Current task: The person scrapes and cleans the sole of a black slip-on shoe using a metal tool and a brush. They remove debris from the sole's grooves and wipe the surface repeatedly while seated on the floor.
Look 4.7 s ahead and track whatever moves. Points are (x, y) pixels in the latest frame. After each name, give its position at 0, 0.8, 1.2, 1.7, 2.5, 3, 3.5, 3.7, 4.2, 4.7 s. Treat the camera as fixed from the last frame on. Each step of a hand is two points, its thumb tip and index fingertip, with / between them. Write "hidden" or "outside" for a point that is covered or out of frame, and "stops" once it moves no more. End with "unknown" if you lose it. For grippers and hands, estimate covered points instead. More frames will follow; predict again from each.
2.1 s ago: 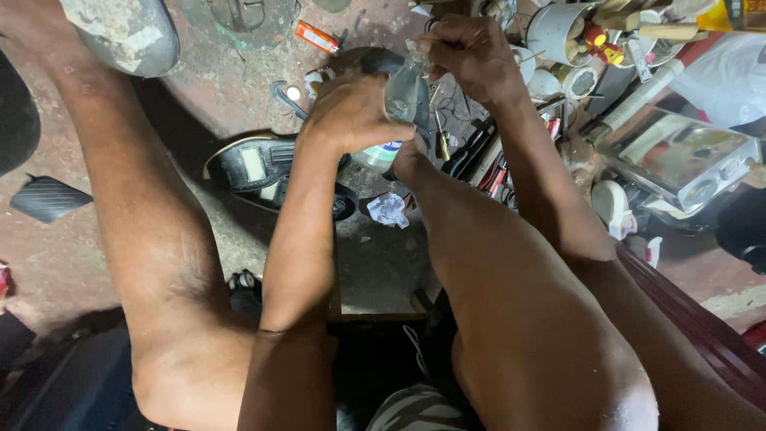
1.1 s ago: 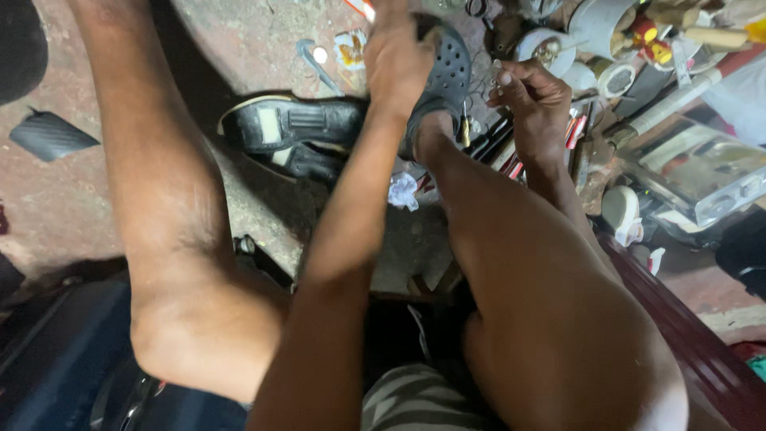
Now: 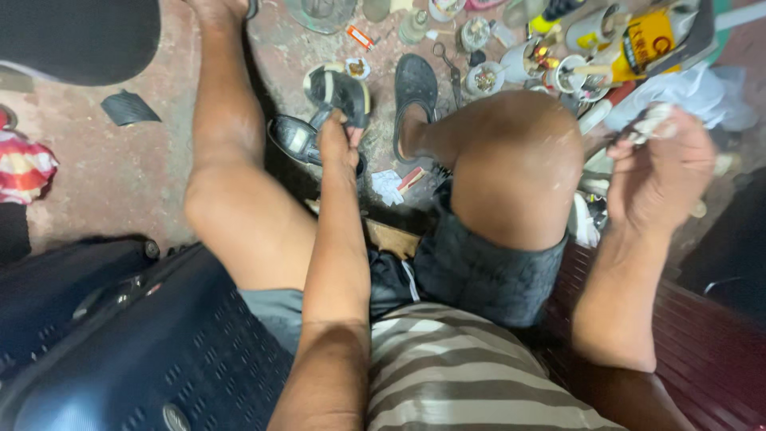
small white cloth wad: (650, 122) (389, 160) (382, 158) (358, 161) (366, 98) (372, 48) (399, 115) (408, 136) (376, 137) hidden
black shoe sole with yellow trim: (336, 96) (360, 95) (369, 98) (380, 98) (379, 107) (385, 123) (392, 116) (397, 111) (386, 108) (353, 116)
left hand: (340, 108)/(342, 113) (332, 128)/(338, 68) (359, 126)/(342, 71) (344, 120)/(361, 78) (354, 121)/(381, 95) (356, 130)/(375, 88) (362, 143)/(375, 87) (369, 132)/(374, 81) (348, 118)/(361, 73) (332, 136)/(323, 68)
right hand: (665, 124)/(657, 117) (393, 165)/(391, 151) (382, 159)/(387, 151) (368, 165)/(366, 158) (366, 118)/(376, 111) (374, 81)/(391, 78) (437, 45)/(453, 47) (417, 127)/(418, 123) (393, 151)/(391, 142) (619, 88)/(615, 118)

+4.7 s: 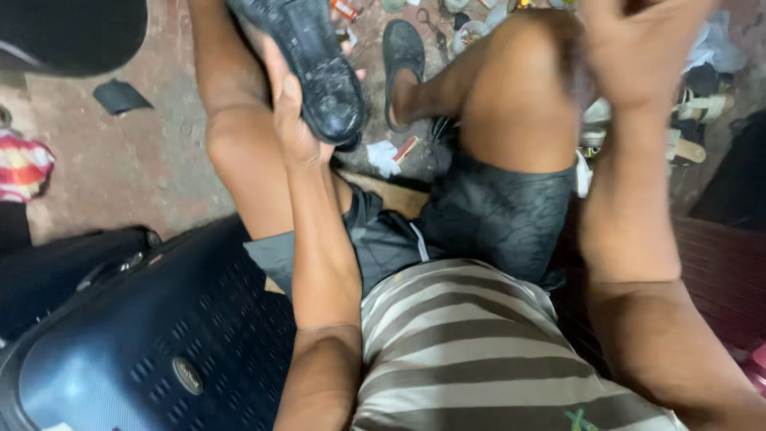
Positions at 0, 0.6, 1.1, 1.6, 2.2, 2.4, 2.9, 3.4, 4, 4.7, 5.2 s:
black shoe sole with yellow trim: (309, 57) outside outside outside (433, 6) (456, 24) (456, 46) (461, 42) (460, 41) (414, 14) (413, 14)
metal scraping tool with looped handles: hidden hidden hidden (529, 97) (550, 61) (545, 79) (625, 80) (623, 79) (620, 78) (628, 125) (656, 117)
left hand: (287, 78)/(271, 11) outside (391, 49)/outside (434, 77)/outside (438, 25)/outside (464, 36)/outside (475, 58)/(450, 0) (470, 63)/outside (458, 55)/outside (453, 59)/outside (453, 67)/outside
right hand: outside/(592, 22) (483, 134)/(472, 123) (490, 120)/(500, 115) (515, 107)/(524, 106) (567, 49)/(560, 59) (536, 85)/(542, 79) (543, 101)/(541, 76) (552, 105)/(564, 90) (543, 119)/(542, 102) (549, 129)/(544, 105) (555, 132)/(549, 102)

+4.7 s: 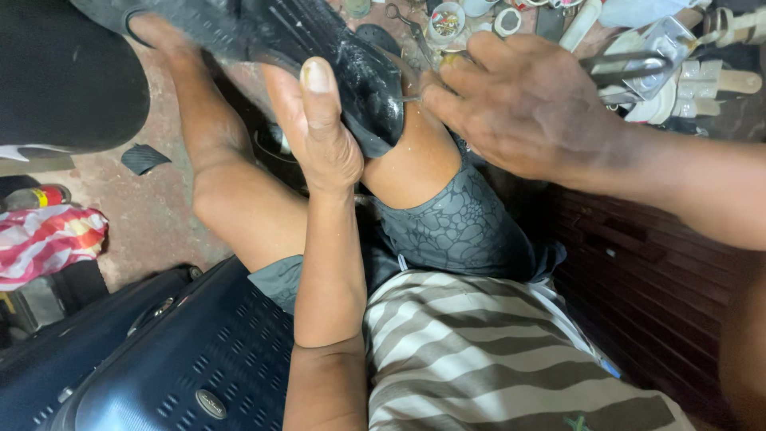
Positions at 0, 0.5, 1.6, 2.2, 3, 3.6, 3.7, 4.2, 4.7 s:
black shoe sole with yellow trim: (278, 38) (275, 39) (231, 188) (337, 235) (399, 217) (403, 203) (400, 198) (404, 207) (406, 198)
metal scraping tool with looped handles: (533, 81) (527, 74) (545, 72) (534, 118) (561, 126) (548, 129) (563, 104) (539, 134) (550, 118)
left hand: (317, 71)/(288, 10) (320, 79)/(287, 17) (395, 183)/(326, 65) (414, 149)/(348, 118) (411, 152)/(388, 149) (405, 148)/(391, 155) (399, 150)/(379, 155) (403, 165)/(388, 171) (403, 162)/(385, 171)
right hand: (452, 107)/(439, 84) (431, 116)/(410, 89) (458, 86)/(478, 85) (460, 132)/(481, 130) (464, 133)/(443, 107) (470, 140)/(462, 121) (458, 106)/(450, 89) (452, 139)/(457, 128) (479, 136)/(470, 123)

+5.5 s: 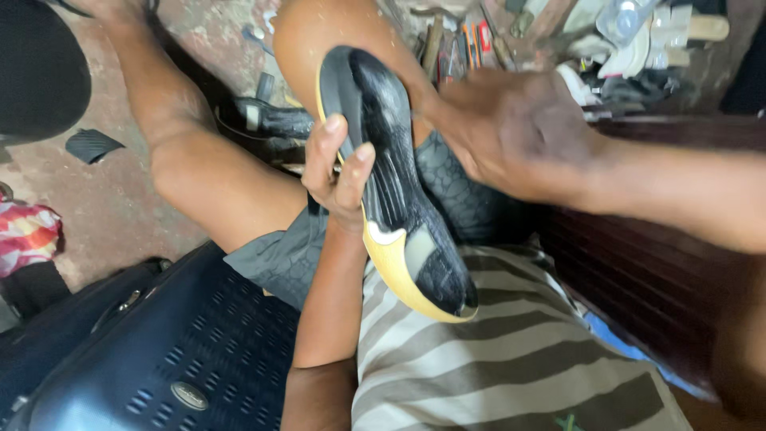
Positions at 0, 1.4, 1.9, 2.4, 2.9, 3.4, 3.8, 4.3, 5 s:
black shoe sole with yellow trim: (389, 186) (360, 130) (340, 102) (348, 105) (331, 99) (292, 84) (316, 85) (312, 88) (311, 94)
metal scraping tool with looped handles: (515, 108) (434, 44) (476, 38) (473, 85) (473, 36) (485, 48) (395, 67) (383, 68) (369, 71)
left hand: (376, 137)/(364, 147) (304, 121)/(331, 40) (258, 60)/(290, 6) (254, 69)/(276, 15) (210, 33)/outside (138, 77)/(230, 8) (207, 140)/(208, 45) (190, 133)/(207, 43) (179, 144)/(189, 45)
right hand: (446, 118)/(457, 111) (388, 51)/(427, 66) (388, 58)/(432, 62) (395, 96)/(430, 99) (392, 59)/(426, 57) (430, 60)/(445, 60) (354, 66)/(348, 51) (335, 76)/(320, 46) (308, 60)/(285, 61)

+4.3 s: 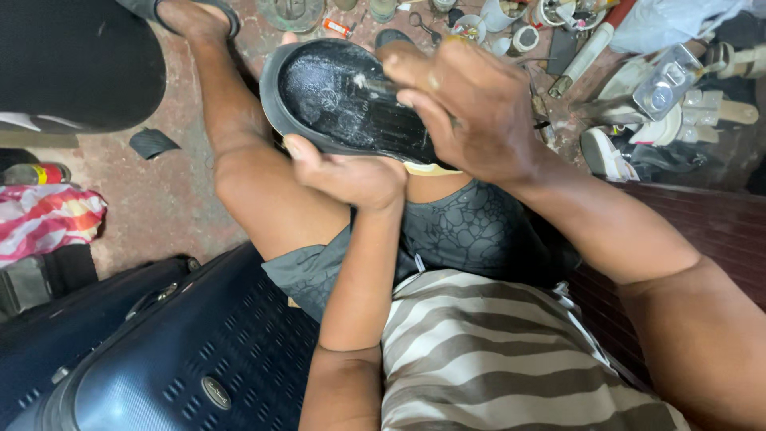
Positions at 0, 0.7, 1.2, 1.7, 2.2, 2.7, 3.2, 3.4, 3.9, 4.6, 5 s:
black shoe sole with yellow trim: (381, 110) (380, 115) (387, 106) (388, 106) (413, 106) (423, 107) (399, 108) (397, 103) (395, 108) (395, 106) (388, 108)
metal scraping tool with looped handles: (449, 102) (438, 102) (438, 111) (425, 91) (412, 125) (405, 125) (437, 104) (447, 117) (456, 108) (455, 88) (439, 107)
left hand: (274, 130)/(303, 61) (263, 138)/(290, 60) (265, 137)/(292, 65) (270, 134)/(295, 66) (272, 130)/(300, 68) (272, 136)/(293, 71) (269, 136)/(292, 68) (266, 133)/(294, 69) (263, 131)/(295, 69) (263, 135)/(295, 74) (263, 139)/(287, 68)
right hand: (405, 103)/(402, 76) (388, 86)/(372, 83) (367, 104)/(367, 111) (365, 100)/(349, 82) (349, 113)/(332, 109) (358, 119)/(327, 102) (377, 97)/(355, 93) (402, 123)/(372, 108) (413, 113)/(382, 100) (403, 84)/(380, 81) (399, 108)/(375, 106)

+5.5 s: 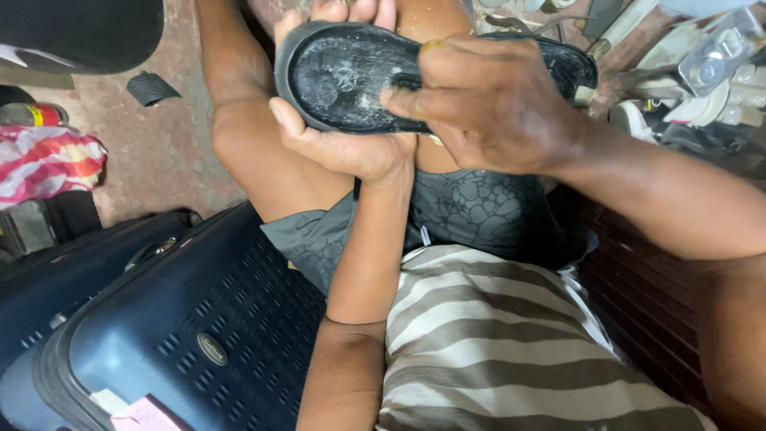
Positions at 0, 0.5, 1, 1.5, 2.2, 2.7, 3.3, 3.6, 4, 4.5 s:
black shoe sole with yellow trim: (413, 78) (423, 82) (426, 81) (435, 80) (423, 81) (428, 81) (433, 82) (433, 84) (427, 87) (435, 87)
metal scraping tool with looped handles: (467, 103) (469, 111) (483, 103) (458, 102) (490, 105) (472, 107) (472, 114) (487, 114) (481, 120) (468, 127)
left hand: (272, 106)/(308, 34) (261, 86)/(308, 37) (263, 75)/(311, 49) (275, 79)/(320, 44) (265, 71)/(316, 31) (265, 75)/(317, 40) (268, 80)/(324, 48) (270, 73)/(326, 49) (264, 75)/(321, 52) (269, 82)/(327, 47)
right hand: (414, 97)/(384, 96) (424, 119)/(390, 99) (425, 122)/(396, 105) (403, 107)/(374, 89) (437, 126)/(403, 116) (426, 107)/(384, 100) (424, 127)/(387, 105) (434, 122)/(402, 112) (435, 124)/(401, 116) (417, 136)/(386, 113)

